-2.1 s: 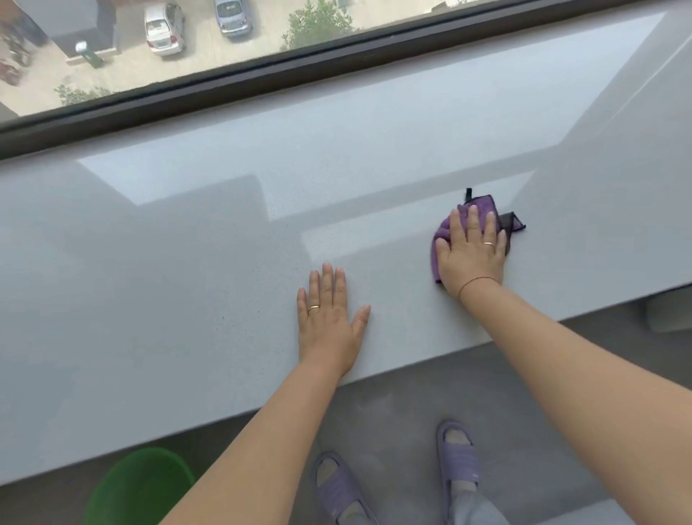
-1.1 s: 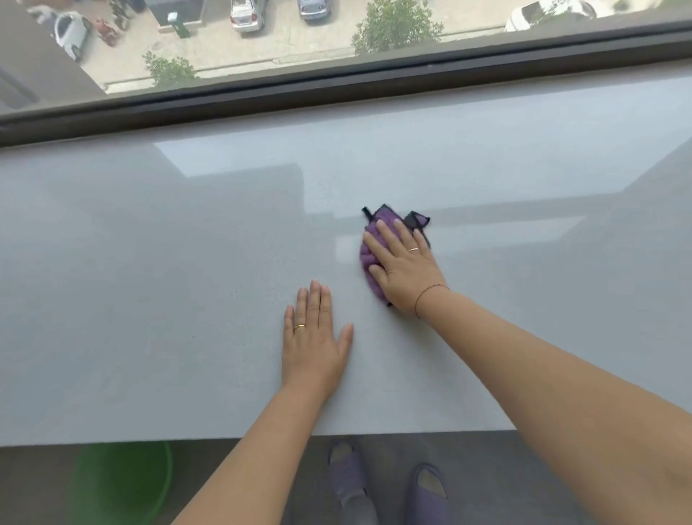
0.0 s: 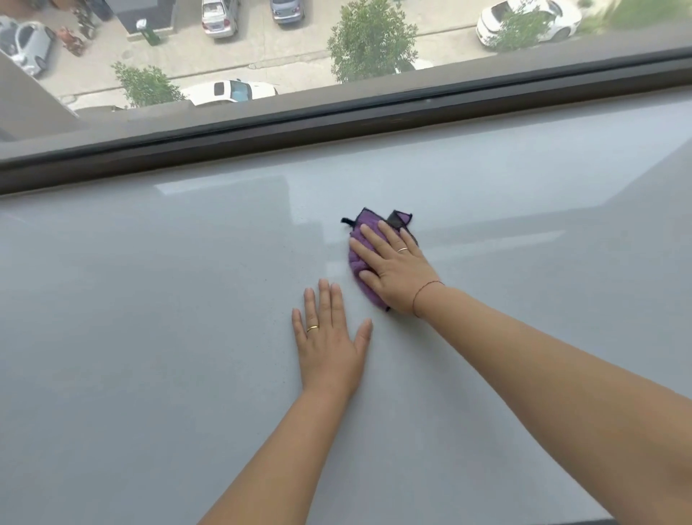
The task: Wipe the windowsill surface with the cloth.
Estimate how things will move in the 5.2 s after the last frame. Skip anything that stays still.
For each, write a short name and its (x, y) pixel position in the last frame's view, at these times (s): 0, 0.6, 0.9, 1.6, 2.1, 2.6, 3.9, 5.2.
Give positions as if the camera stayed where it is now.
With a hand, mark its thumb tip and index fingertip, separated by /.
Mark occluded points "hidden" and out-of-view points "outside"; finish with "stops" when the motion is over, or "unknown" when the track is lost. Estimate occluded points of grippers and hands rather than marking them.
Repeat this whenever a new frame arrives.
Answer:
purple cloth with black trim: (378, 249) (424, 210) (401, 207) (355, 178) (372, 160) (394, 156) (531, 153) (572, 203)
left hand: (363, 315)/(327, 279) (349, 260)/(330, 225) (356, 264)/(333, 229) (373, 231)/(338, 201) (383, 227)/(353, 195) (385, 226)/(351, 194) (476, 221)/(442, 183) (491, 279)/(433, 231)
right hand: (367, 262)/(362, 228) (403, 219)/(407, 188) (381, 212)/(389, 181) (339, 193)/(333, 167) (353, 166)/(365, 138) (370, 167)/(365, 141) (505, 163)/(508, 136) (545, 210)/(552, 182)

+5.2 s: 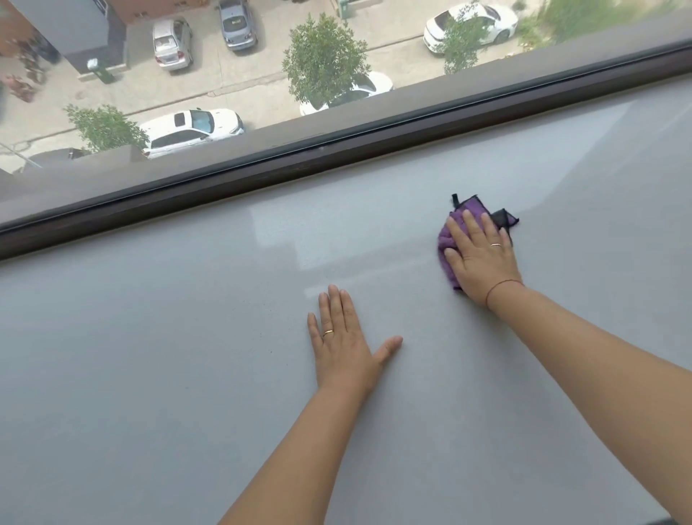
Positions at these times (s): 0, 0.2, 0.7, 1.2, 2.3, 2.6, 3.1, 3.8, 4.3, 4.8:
purple cloth with black trim: (472, 237) (407, 268) (438, 285) (468, 325) (488, 397) (544, 398) (557, 448) (671, 441) outside (691, 378)
left hand: (396, 329)/(335, 286) (395, 330)/(335, 286) (401, 368)/(342, 318) (390, 382)/(354, 339) (406, 431)/(368, 397) (405, 435)/(369, 398) (418, 465)/(381, 425) (509, 475)/(464, 431) (572, 448)/(530, 400) (565, 421)/(526, 375)
right hand: (448, 247)/(452, 217) (383, 285)/(383, 248) (405, 296)/(414, 261) (429, 336)/(439, 298) (458, 421)/(450, 373) (514, 417)/(506, 370) (534, 469)/(527, 418) (635, 457)/(632, 406) outside (653, 396)/(646, 349)

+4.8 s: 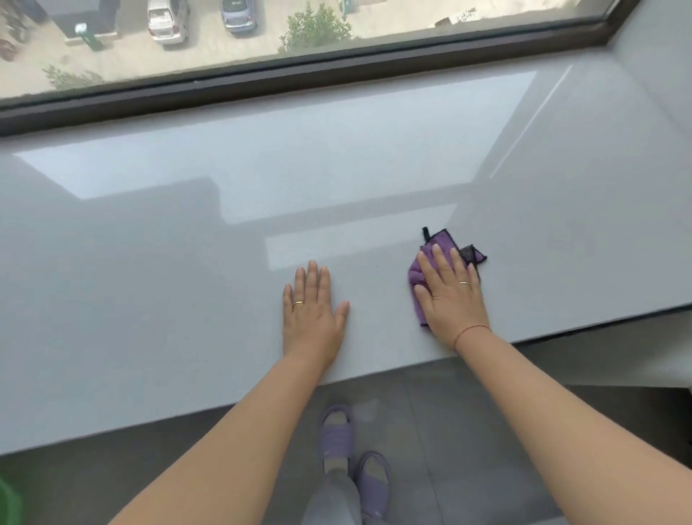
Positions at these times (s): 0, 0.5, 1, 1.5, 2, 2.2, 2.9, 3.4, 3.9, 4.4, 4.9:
purple cloth with black trim: (443, 272) (423, 235) (395, 204) (371, 184) (343, 175) (385, 143) (356, 133) (316, 135) (304, 119) (351, 107) (407, 96)
left hand: (342, 297)/(318, 262) (329, 257)/(310, 225) (327, 234)/(309, 205) (323, 215)/(298, 186) (332, 215)/(295, 181) (331, 196)/(292, 166) (334, 182)/(285, 156) (341, 174)/(295, 146) (345, 165)/(298, 140) (360, 153)/(321, 126) (380, 148)/(342, 118)
right hand: (416, 286)/(419, 252) (401, 246)/(403, 216) (372, 216)/(377, 187) (352, 198)/(350, 171) (328, 191)/(320, 166) (366, 151)/(365, 131) (329, 150)/(329, 124) (300, 146)/(290, 127) (287, 131)/(282, 111) (329, 116)/(328, 95) (384, 99)/(389, 80)

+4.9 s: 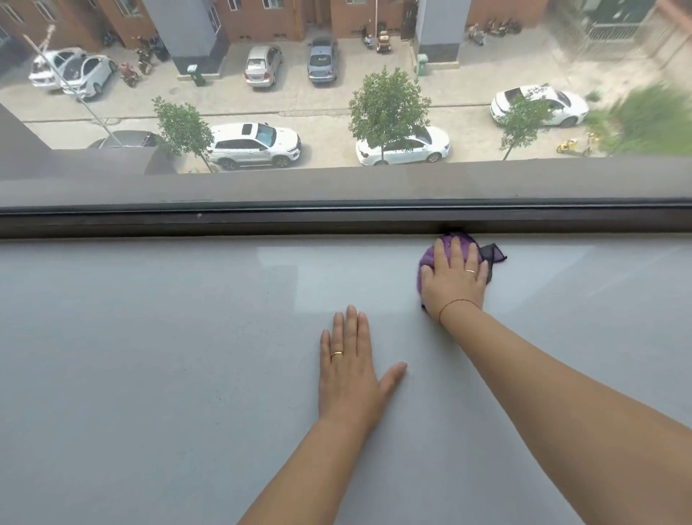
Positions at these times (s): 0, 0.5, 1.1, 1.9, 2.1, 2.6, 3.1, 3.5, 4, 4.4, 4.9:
purple cloth with black trim: (454, 265) (479, 266) (474, 290) (445, 351) (498, 354) (523, 391) (541, 447) (526, 492) outside outside outside
left hand: (402, 353)/(358, 305) (421, 350)/(380, 301) (434, 385)/(385, 330) (423, 442)/(364, 373) (414, 468)/(367, 399) (412, 481)/(373, 410) outside/(356, 464) outside/(338, 482) outside outside outside
right hand: (423, 265)/(435, 238) (450, 267)/(458, 240) (432, 295)/(440, 264) (417, 364)/(416, 323) (463, 357)/(475, 321) (487, 392)/(500, 355) (502, 443)/(518, 401) (488, 495)/(494, 443) outside/(519, 516) outside outside

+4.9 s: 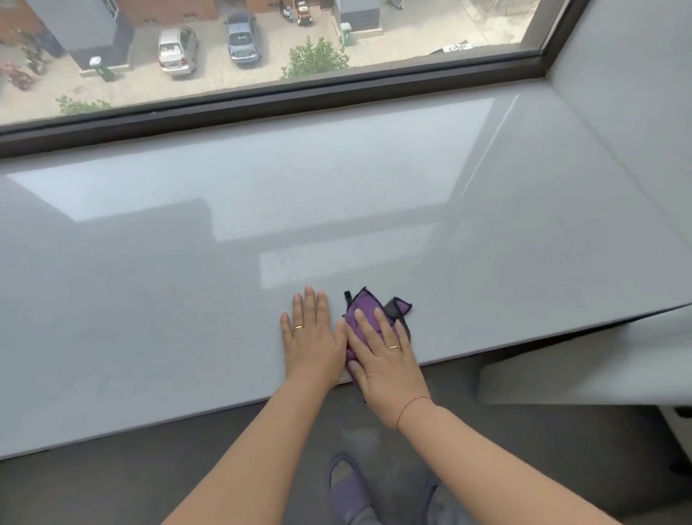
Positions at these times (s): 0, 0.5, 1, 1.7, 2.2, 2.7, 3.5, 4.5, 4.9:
purple cloth with black trim: (375, 330) (446, 317) (492, 295) (462, 283) (455, 253) (435, 232) (458, 172) (449, 145) (450, 137)
left hand: (339, 315)/(315, 286) (414, 305)/(391, 273) (416, 295)/(388, 267) (420, 268)/(395, 247) (422, 266)/(397, 241) (406, 222)/(386, 197) (414, 221)/(386, 196) (398, 187)/(373, 166) (398, 185)/(371, 165)
right hand: (351, 357)/(346, 323) (416, 335)/(421, 296) (461, 311)/(465, 277) (451, 303)/(432, 273) (441, 272)/(426, 243) (421, 247)/(407, 221) (430, 184)/(432, 160) (430, 153)/(431, 134) (433, 145)/(433, 127)

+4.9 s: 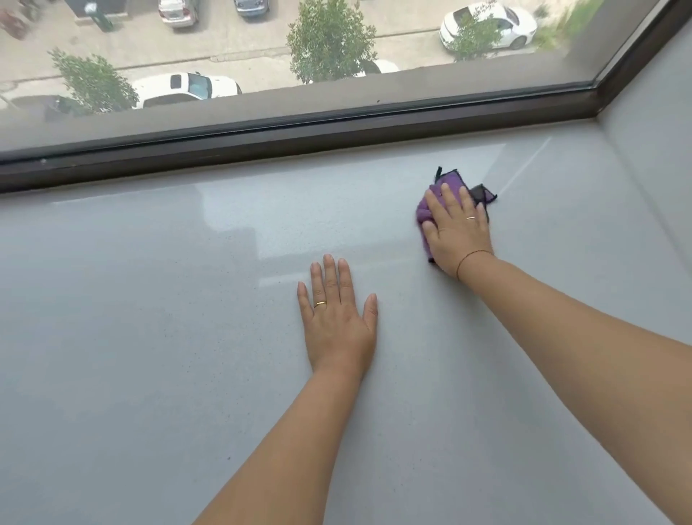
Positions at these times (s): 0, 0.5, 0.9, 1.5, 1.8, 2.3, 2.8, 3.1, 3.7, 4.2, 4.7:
purple cloth with black trim: (450, 211) (437, 194) (395, 187) (362, 181) (453, 166) (522, 159) (498, 175) (483, 192) (478, 237) (501, 277) (524, 322)
left hand: (368, 293)/(335, 257) (365, 292)/(331, 256) (392, 252)/(351, 216) (395, 254)/(353, 217) (394, 254)/(352, 217) (414, 245)/(372, 208) (468, 248)/(412, 206) (454, 249)/(404, 208) (454, 285)/(413, 249) (483, 355)/(440, 307) (484, 388)/(439, 331)
right hand: (425, 221)/(429, 191) (413, 206)/(412, 177) (377, 200)/(369, 174) (347, 190)/(335, 166) (434, 174)/(427, 149) (500, 160)/(504, 136) (479, 186)/(475, 158) (458, 207)/(458, 174) (457, 255)/(451, 219) (476, 293)/(474, 254) (495, 336)/(493, 294)

